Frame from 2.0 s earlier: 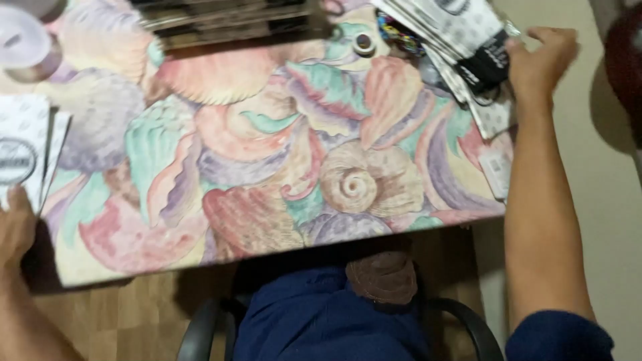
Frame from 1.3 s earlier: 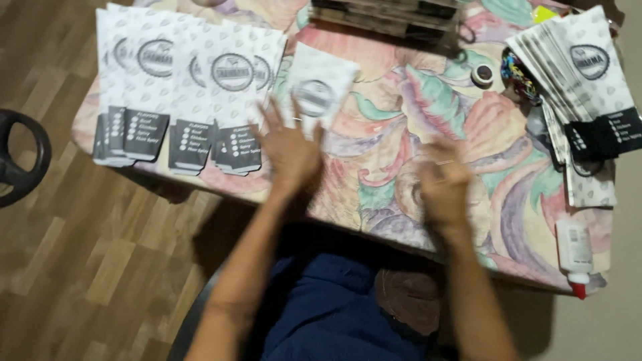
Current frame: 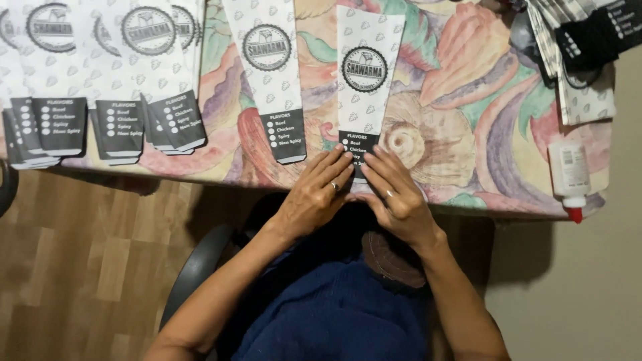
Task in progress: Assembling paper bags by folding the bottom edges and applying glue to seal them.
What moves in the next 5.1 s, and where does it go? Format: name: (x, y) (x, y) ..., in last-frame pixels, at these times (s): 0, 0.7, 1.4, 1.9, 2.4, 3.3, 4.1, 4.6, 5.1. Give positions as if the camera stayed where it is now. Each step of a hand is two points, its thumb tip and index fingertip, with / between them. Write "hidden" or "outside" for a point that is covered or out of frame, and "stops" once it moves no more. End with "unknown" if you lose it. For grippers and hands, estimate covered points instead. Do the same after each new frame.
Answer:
white and black shawarma paper bag: (363, 90) (366, 99) (365, 100) (411, 107) (474, 112) (474, 110) (482, 114) (500, 120) (499, 119)
white and black shawarma paper bag: (273, 70) (273, 70) (273, 70) (311, 82) (385, 98) (386, 106) (416, 108) (445, 112) (445, 112)
left hand: (361, 191)/(355, 166) (359, 187)/(355, 184) (348, 186)/(355, 179) (348, 179)/(344, 154) (376, 200)/(378, 178) (379, 189)/(378, 187) (400, 192)/(420, 169) (427, 196)/(444, 175) (427, 199)/(444, 176)
right hand: (354, 192)/(360, 169) (362, 188)/(367, 187) (376, 187)/(367, 179) (395, 191)/(393, 172) (419, 192)/(423, 183) (387, 189)/(390, 188) (465, 191)/(470, 173) (481, 197)/(488, 179) (475, 198)/(486, 181)

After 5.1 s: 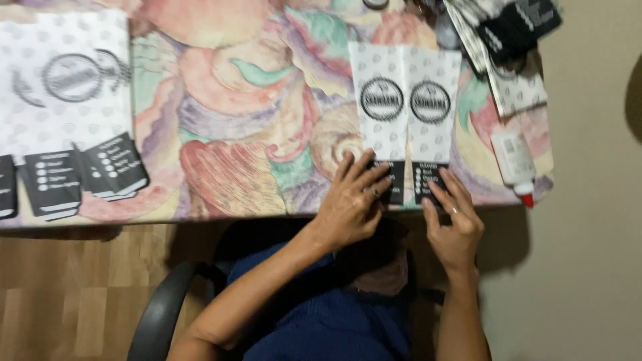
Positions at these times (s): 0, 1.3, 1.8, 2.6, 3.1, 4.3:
white and black shawarma paper bag: (82, 97) (255, 117) (278, 124) (281, 136) (282, 135) (306, 126)
left hand: (379, 205)/(391, 181) (223, 177)/(207, 130) (293, 217)/(292, 200) (293, 220)/(288, 219) (299, 215)/(291, 218) (309, 207)/(319, 178)
right hand: (423, 198)/(429, 180) (267, 206)/(257, 185) (294, 215)/(287, 201) (303, 220)/(302, 217) (308, 218)/(307, 215) (367, 194)/(370, 177)

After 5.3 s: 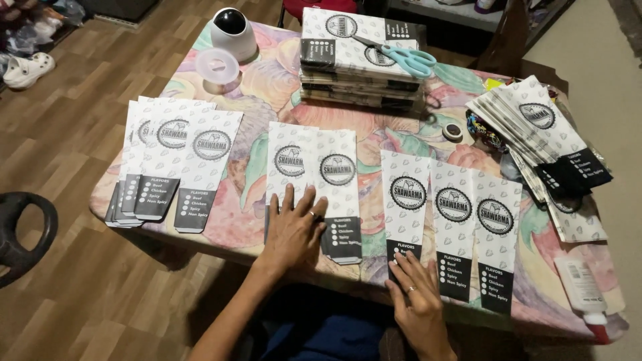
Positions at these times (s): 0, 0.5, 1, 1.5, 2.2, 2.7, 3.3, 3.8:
white and black shawarma paper bag: (406, 213) (408, 213) (406, 212) (406, 212) (412, 210) (415, 212) (420, 215) (421, 215)
white and black shawarma paper bag: (339, 191) (356, 198) (356, 201) (366, 205) (378, 202) (354, 199) (384, 205) (387, 206)
white and black shawarma paper bag: hidden hidden hidden hidden (348, 195) (329, 190) (341, 194) (341, 194)
left hand: (323, 223)/(323, 198) (341, 234)/(346, 209) (337, 235)/(333, 208) (345, 241)/(334, 209) (336, 235)/(334, 204) (338, 237)/(333, 203) (384, 268)/(388, 239) (376, 282)/(373, 270)
right hand: (388, 284)/(390, 264) (389, 282)/(394, 260) (353, 277)/(355, 250) (366, 273)/(370, 250) (372, 276)/(377, 250) (402, 285)/(407, 262) (402, 285)/(411, 264) (390, 284)/(396, 269)

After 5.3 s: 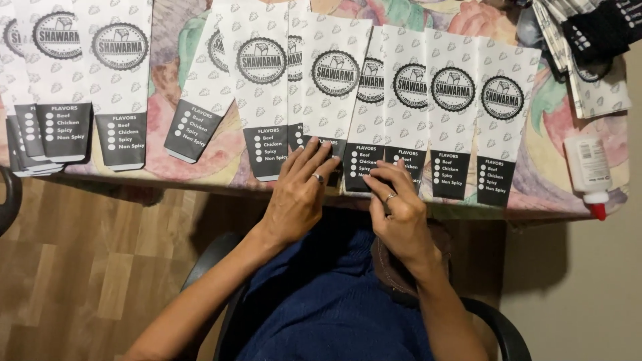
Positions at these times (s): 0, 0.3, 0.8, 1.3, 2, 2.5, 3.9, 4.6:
white and black shawarma paper bag: (331, 96) (331, 97) (328, 101) (326, 100) (322, 102) (321, 102) (316, 106) (316, 106)
white and black shawarma paper bag: (296, 85) (296, 85) (285, 93) (268, 96) (268, 96) (280, 103) stops
white and black shawarma paper bag: (263, 83) (263, 83) (247, 81) (223, 92) stops
left hand: (326, 176)/(338, 159) (323, 178)/(330, 165) (279, 169)/(279, 151) (313, 192)/(311, 184) (284, 176)/(296, 171) (279, 181)/(296, 165) (272, 183)/(271, 181) (268, 180)/(265, 181)
right hand: (376, 191)/(363, 177) (374, 188)/(363, 174) (320, 197)/(324, 181) (319, 194)/(323, 187) (326, 186)/(321, 178) (328, 189)/(314, 175) (280, 183)/(287, 185) (282, 183)/(287, 186)

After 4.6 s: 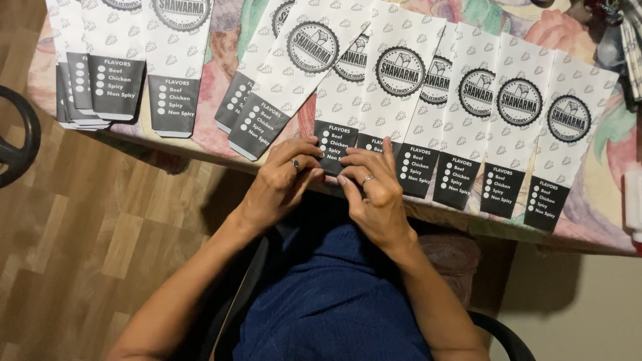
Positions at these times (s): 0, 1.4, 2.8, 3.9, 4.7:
white and black shawarma paper bag: (298, 70) (314, 75) (306, 72) stops
left hand: (323, 168)/(320, 168) (309, 151)/(309, 132) (285, 157)/(283, 148) (286, 158)/(282, 152) (246, 135)/(247, 112)
right hand: (337, 173)/(342, 177) (336, 176)/(327, 165) (288, 175)/(288, 162) (289, 164)/(294, 161) (296, 168)/(294, 158)

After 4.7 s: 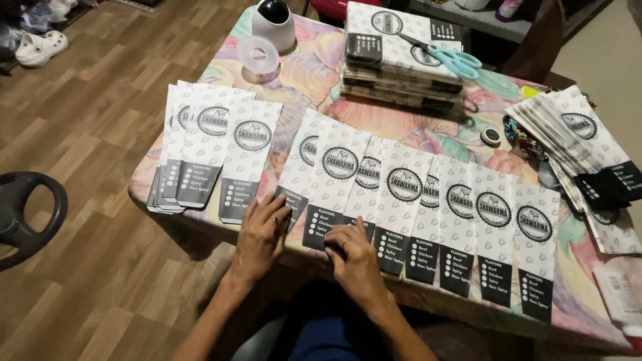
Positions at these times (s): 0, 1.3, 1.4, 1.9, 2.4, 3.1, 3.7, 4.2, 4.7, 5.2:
white and black shawarma paper bag: (247, 153) (247, 153) (247, 153) (247, 153) (247, 153) (247, 153) (247, 153) (247, 153) (249, 153) (276, 160)
left hand: (284, 223)/(289, 205) (284, 232)/(289, 217) (283, 233)/(289, 218) (283, 233)/(287, 217) (284, 232)/(289, 216) (290, 232)/(289, 217) (279, 240)/(285, 229) (287, 231)/(286, 228) (244, 210)/(245, 198) (264, 217)/(263, 203)
right hand: (324, 250)/(324, 241) (328, 249)/(324, 240) (327, 250)/(324, 239) (326, 250)/(323, 240) (326, 248)/(323, 238) (326, 246)/(321, 237) (288, 246)/(294, 238) (296, 237)/(302, 238) (298, 241)/(294, 230) (301, 243)/(290, 228)

